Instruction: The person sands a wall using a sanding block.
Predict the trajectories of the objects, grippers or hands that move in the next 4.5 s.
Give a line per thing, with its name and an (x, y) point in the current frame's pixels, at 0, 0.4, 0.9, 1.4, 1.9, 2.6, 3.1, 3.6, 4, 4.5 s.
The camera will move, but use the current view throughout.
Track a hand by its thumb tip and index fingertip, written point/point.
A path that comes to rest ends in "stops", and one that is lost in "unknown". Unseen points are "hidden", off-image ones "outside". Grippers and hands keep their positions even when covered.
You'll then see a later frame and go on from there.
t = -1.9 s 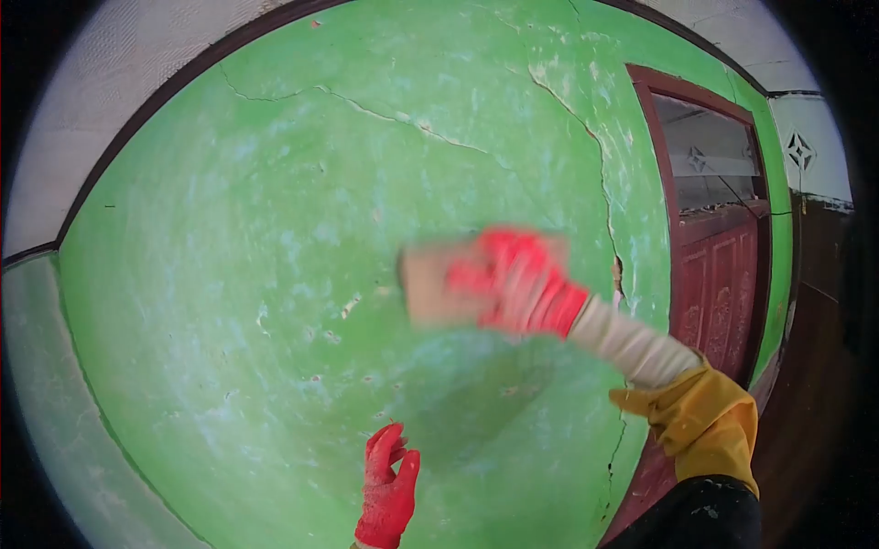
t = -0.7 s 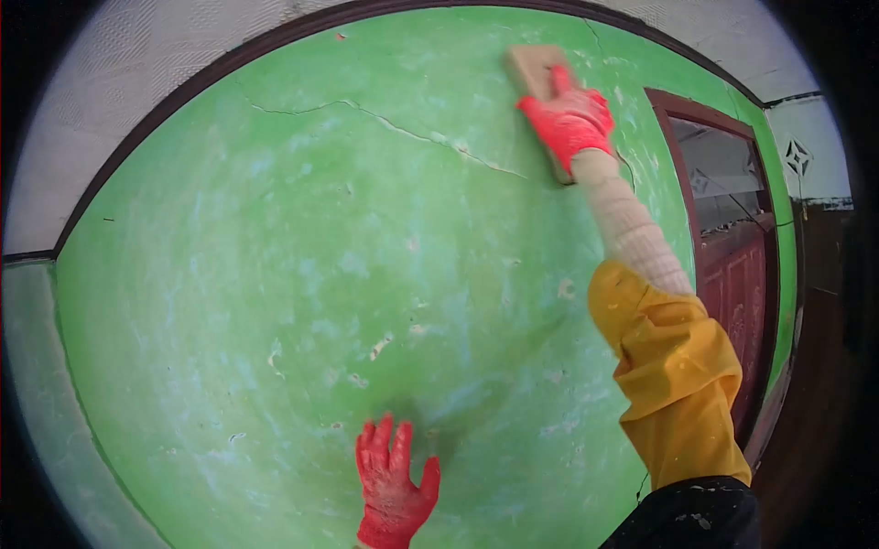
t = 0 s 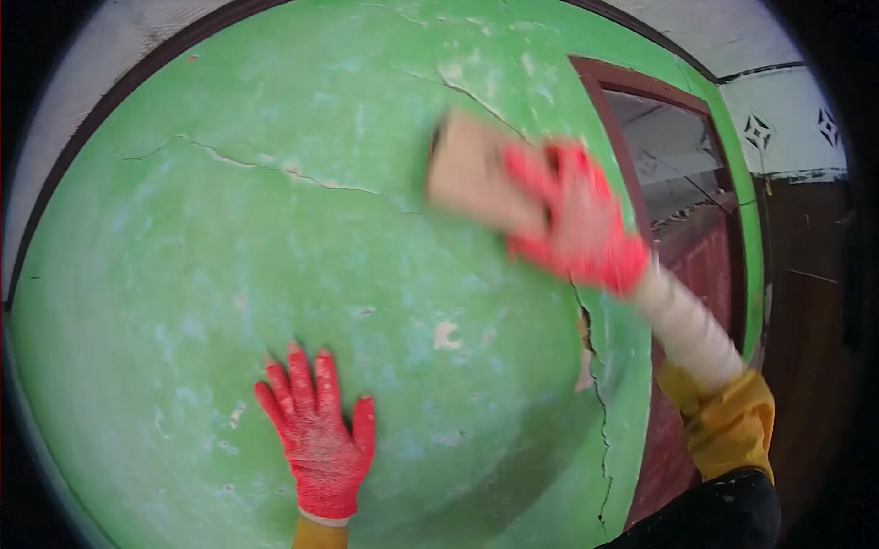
wooden sanding block: (511, 189) (577, 133) (620, 239) (641, 396) (636, 466) (642, 414) (646, 425) (641, 411) (638, 352) (533, 70)
left hand: (360, 403)/(320, 355) (352, 401)/(321, 350) (349, 396)/(325, 348) (354, 391)/(328, 346) (471, 409)/(477, 367) (480, 413)/(482, 372) unknown
right hand: (521, 243)/(510, 161) (564, 148)/(589, 97) (606, 262)/(636, 209) (616, 408)/(661, 378) (626, 454)/(658, 454) (621, 437)/(663, 421) (620, 439)/(661, 422) (612, 444)/(649, 404) (618, 398)/(651, 342) (509, 62)/(537, 33)

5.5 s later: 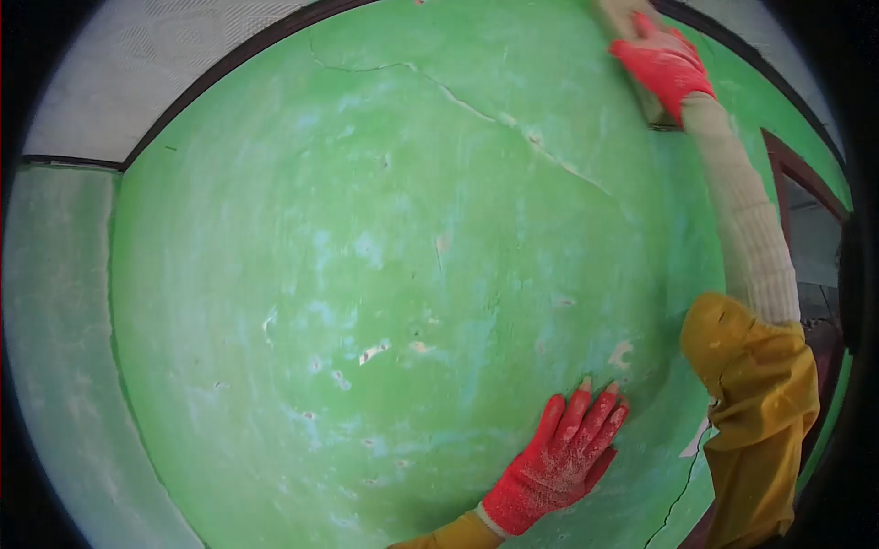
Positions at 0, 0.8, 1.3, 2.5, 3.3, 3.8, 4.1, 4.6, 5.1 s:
wooden sanding block: (641, 52) (340, 303) (298, 310) (183, 332) (221, 408) (230, 428) (172, 389) (175, 391) (171, 374)
left hand: (609, 449)/(617, 402) (586, 483)/(602, 445) (335, 363)/(273, 281) (205, 361)/(165, 325) (239, 439)/(195, 402) (249, 460)/(206, 425) (186, 393)/(162, 387) (186, 396)/(161, 392) (183, 380)/(159, 374)
right hand: (621, 45)/(637, 16) (364, 280)/(308, 230) (313, 351)/(257, 291) (308, 297)/(254, 256) (298, 390)/(253, 348) (308, 396)/(262, 356) (310, 397)/(265, 355) (307, 401)/(263, 361) (301, 404)/(264, 364)

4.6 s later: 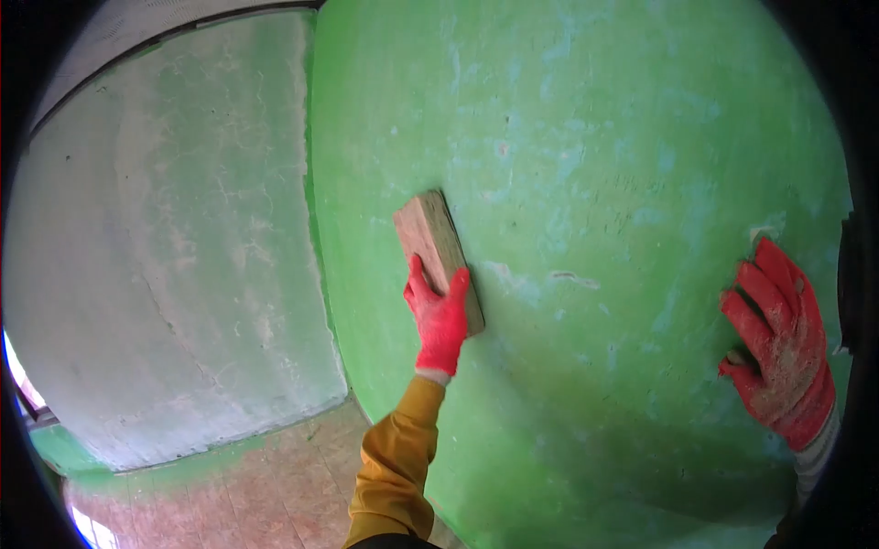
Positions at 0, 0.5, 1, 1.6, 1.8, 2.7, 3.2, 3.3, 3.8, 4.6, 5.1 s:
wooden sanding block: (439, 264) (444, 239) (461, 226) (656, 254) (524, 128) hidden hidden (695, 53) outside outside (546, 24)
left hand: (463, 275)/(411, 260) (470, 252)/(417, 235) (491, 245)/(430, 220) (619, 301)/(598, 208) (558, 184)/(505, 109) (703, 386)/(732, 329) (711, 367)/(729, 300) (714, 370)/(732, 302) (718, 377)/(732, 306) (701, 330)/(689, 247) (681, 313)/(660, 235)
right hand: (746, 376)/(738, 305) (738, 378)/(737, 309) (733, 379)/(727, 312) (763, 358)/(780, 283) (760, 353)/(787, 269) unknown

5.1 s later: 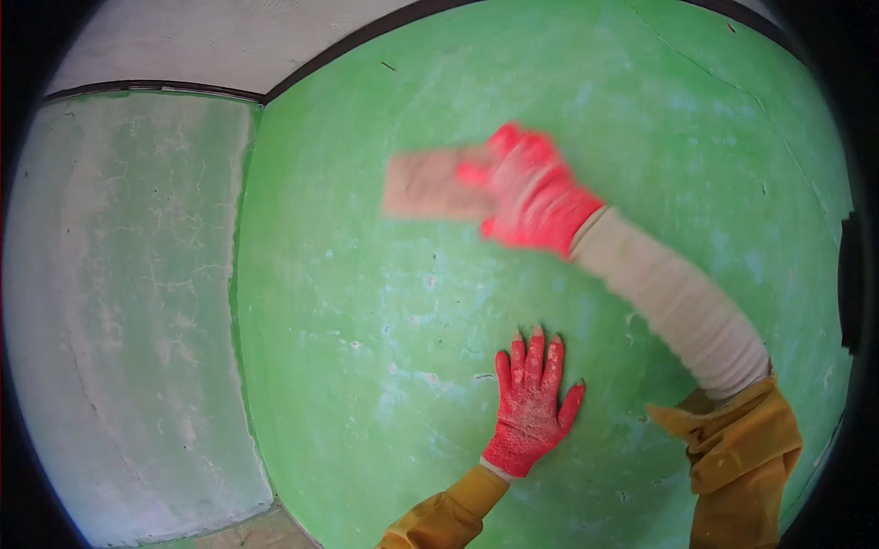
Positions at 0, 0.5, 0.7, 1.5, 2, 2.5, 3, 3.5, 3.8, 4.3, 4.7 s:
wooden sanding block: (474, 185) (451, 147) (524, 37) (453, 329) (472, 380) (470, 367) (504, 319) (560, 292) (558, 418) (616, 459) (673, 409)
left hand: (577, 384)/(553, 336) (577, 387)/(552, 338) (578, 387)/(553, 337) (565, 442)/(559, 407) (559, 510)/(550, 479) (551, 529)/(537, 500) (551, 530)/(533, 501) (546, 527)/(529, 495) (543, 529)/(526, 496) (617, 519)/(607, 486) (634, 434)/(669, 396)
right hand: (493, 220)/(476, 173) (477, 168)/(464, 123) (520, 71)/(533, 27) (490, 343)/(454, 295) (512, 393)/(476, 346) (492, 397)/(470, 356) (529, 352)/(508, 310) (575, 337)/(575, 285) (573, 436)/(570, 406) (633, 476)/(630, 448) (706, 451)/(720, 397)

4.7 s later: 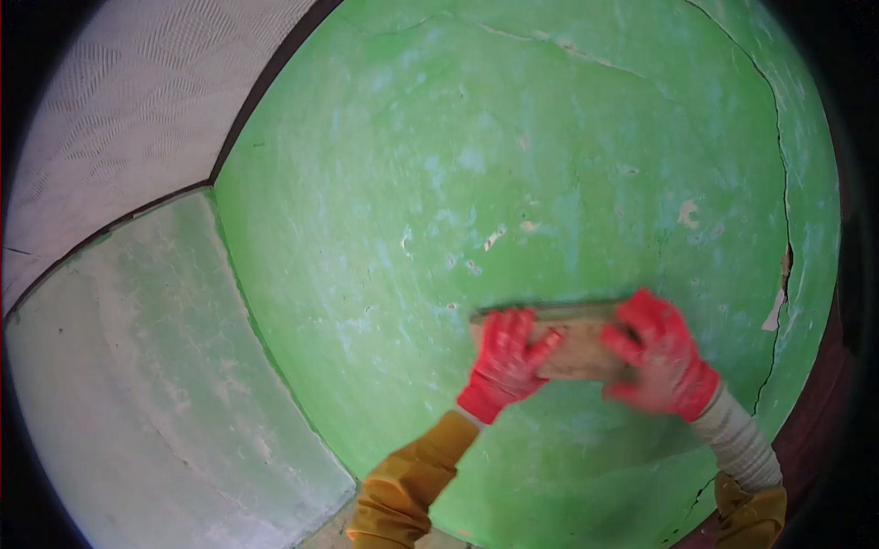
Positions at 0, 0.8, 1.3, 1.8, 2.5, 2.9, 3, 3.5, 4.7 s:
wooden sanding block: (563, 342) (422, 212) (427, 221) (456, 232) (524, 302) (533, 231) (520, 205) (473, 130) (404, 84)
left hand: (546, 367)/(555, 328) (450, 230)/(393, 198) (458, 236)/(401, 203) (479, 251)/(436, 210) (513, 325)/(488, 278) (524, 263)/(485, 206) (527, 243)/(497, 182) (499, 158)/(447, 104) (427, 69)/(363, 60)
right hand: (620, 388)/(606, 328) (724, 258)/(720, 199) unknown

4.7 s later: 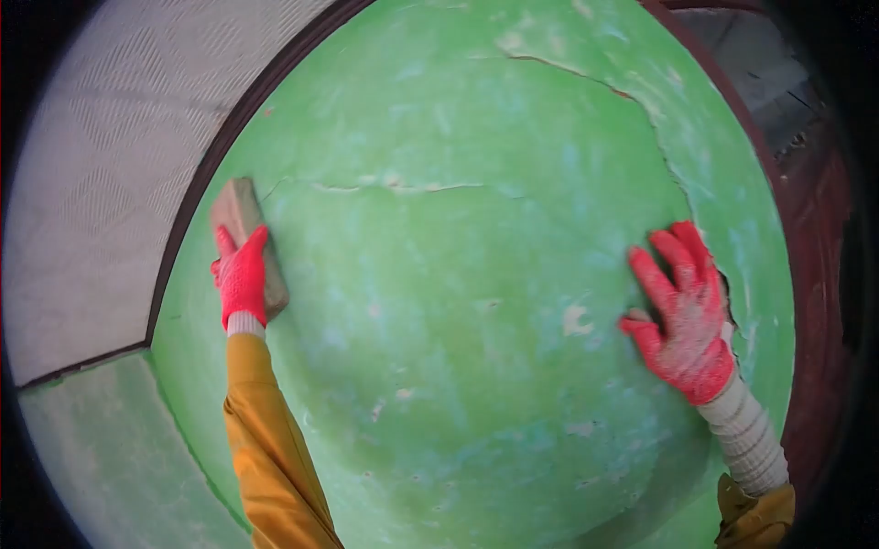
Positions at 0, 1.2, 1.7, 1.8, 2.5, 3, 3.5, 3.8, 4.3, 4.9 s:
wooden sanding block: (250, 250) (433, 126) (490, 159) (615, 292) (504, 223) (597, 400) (688, 142) (697, 71) outside (380, 59)
left hand: (263, 231)/(215, 231) (467, 150)/(411, 84) (510, 198)/(480, 120) (611, 334)/(639, 264) (515, 272)/(499, 188) (592, 440)/(619, 377) (519, 397)/(484, 342) (514, 395)/(483, 345) (514, 391)/(471, 346) (435, 435)/(391, 406)
right hand: (641, 319)/(641, 251) (728, 416)/(760, 348) (747, 459)/(781, 387) (737, 470)/(774, 400) (687, 508)/(718, 441) (616, 452)/(610, 391) (699, 204)/(706, 121) (694, 96)/(715, 51) (557, 2)/outside (370, 78)/(377, 20)

